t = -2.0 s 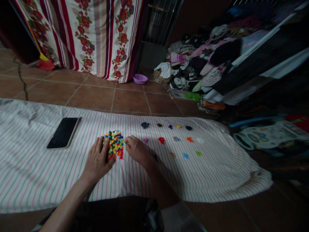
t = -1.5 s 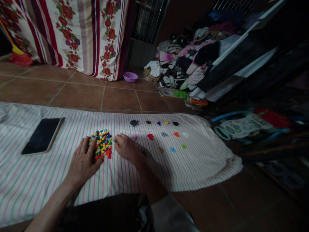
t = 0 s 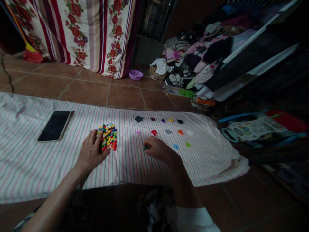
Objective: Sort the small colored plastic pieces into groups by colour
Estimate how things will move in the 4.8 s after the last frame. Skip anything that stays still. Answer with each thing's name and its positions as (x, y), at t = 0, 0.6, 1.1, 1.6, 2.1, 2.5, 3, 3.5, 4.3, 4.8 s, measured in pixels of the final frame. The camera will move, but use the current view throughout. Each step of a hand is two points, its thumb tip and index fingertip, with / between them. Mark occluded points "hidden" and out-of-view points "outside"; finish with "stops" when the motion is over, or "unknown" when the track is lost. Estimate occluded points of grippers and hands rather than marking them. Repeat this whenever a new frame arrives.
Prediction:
pink plastic piece: hidden hidden hidden hidden hidden hidden hidden hidden (109, 131) (120, 128)
left hand: (108, 147)/(102, 132) (108, 148)/(102, 132) (108, 148)/(102, 132) (103, 146)/(98, 133) stops
right hand: (148, 150)/(144, 149) (148, 152)/(145, 149) (135, 144)/(132, 143) (121, 142)/(115, 138) (116, 139)/(111, 136) (118, 135)/(113, 132) (115, 133)/(111, 130) (113, 133)/(111, 131) (112, 132)/(110, 132) (123, 130)/(120, 130)

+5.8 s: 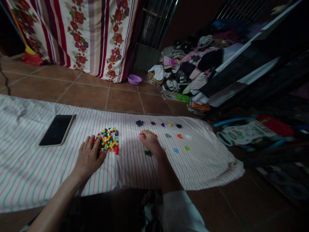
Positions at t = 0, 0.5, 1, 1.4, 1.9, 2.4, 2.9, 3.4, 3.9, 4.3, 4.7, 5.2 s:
yellow plastic piece: hidden hidden hidden hidden hidden hidden (114, 143) (133, 136) (154, 133) (164, 132) (173, 129) (172, 127)
right hand: (142, 138)/(140, 137) (143, 139)/(140, 138) (142, 139)/(140, 138) (142, 139)/(139, 137) (135, 136)/(132, 136) (110, 149)/(111, 149) (116, 145)/(113, 146) (136, 139)/(130, 138) (157, 134)/(152, 134) (166, 135)/(162, 133) (173, 131)/(170, 128) unknown

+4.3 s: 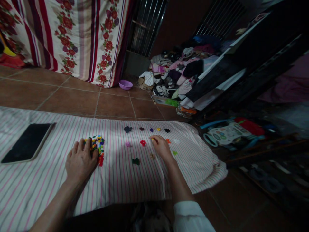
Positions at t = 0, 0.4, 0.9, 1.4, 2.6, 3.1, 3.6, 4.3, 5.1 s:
pile of multicolored plastic pieces: (97, 148) (97, 148) (97, 148) (97, 148) (97, 148) (96, 146) (94, 153) (94, 151) (92, 153)
yellow plastic piece: (151, 138) (160, 133) (160, 131) (159, 129) (165, 133) hidden hidden hidden hidden
left hand: (96, 148)/(90, 139) (95, 149)/(89, 140) (94, 151)/(89, 141) (94, 151)/(90, 140) (81, 179)/(66, 163) (89, 162)/(90, 147) (103, 141)/(104, 134) (100, 162)/(101, 149) (94, 167)/(95, 151)
right hand: (154, 140)/(150, 139) (161, 135)/(158, 133) unknown

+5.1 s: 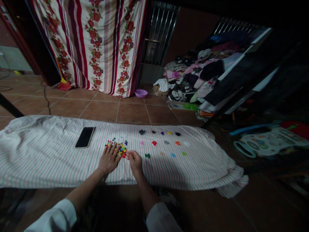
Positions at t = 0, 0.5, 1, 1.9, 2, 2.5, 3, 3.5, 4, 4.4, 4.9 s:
left hand: (120, 156)/(120, 146) (121, 151)/(122, 143) (122, 153)/(124, 145) (120, 161)/(123, 151) (119, 162)/(121, 152) (116, 163)/(119, 153) (114, 158)/(113, 147) stops
right hand: (131, 154)/(127, 154) (131, 155)/(127, 154) (131, 155)/(127, 154) (130, 155)/(127, 154) (130, 155)/(127, 155) (130, 154)/(127, 154) (130, 154)/(127, 154) (130, 155)/(127, 154) (129, 150)/(127, 149) (124, 142)/(121, 141) (120, 141)/(116, 141)

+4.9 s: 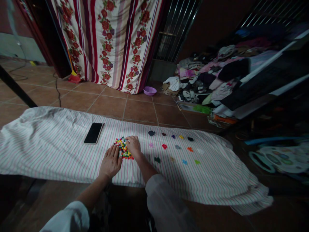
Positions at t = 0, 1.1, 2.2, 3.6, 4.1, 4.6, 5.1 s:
light blue plastic piece: (127, 139) (143, 145) (185, 161) (186, 164) (187, 164) (187, 164) hidden
right hand: (128, 141)/(124, 140) (143, 147)/(140, 146) (187, 161)/(183, 159) (185, 163)/(182, 159) (168, 157)/(165, 154) (138, 157)/(133, 155) (129, 155)/(127, 156)

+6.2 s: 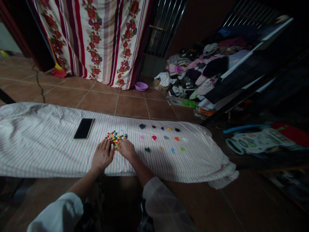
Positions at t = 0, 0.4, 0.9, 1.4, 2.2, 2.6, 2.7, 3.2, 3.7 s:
tan plastic piece: (119, 143) (120, 144) (135, 142) (160, 144) (161, 147) stops
right hand: (118, 145)/(118, 146) (120, 145)/(119, 146) (137, 144)/(134, 142) (161, 145)/(157, 143) (162, 148)/(160, 146) stops

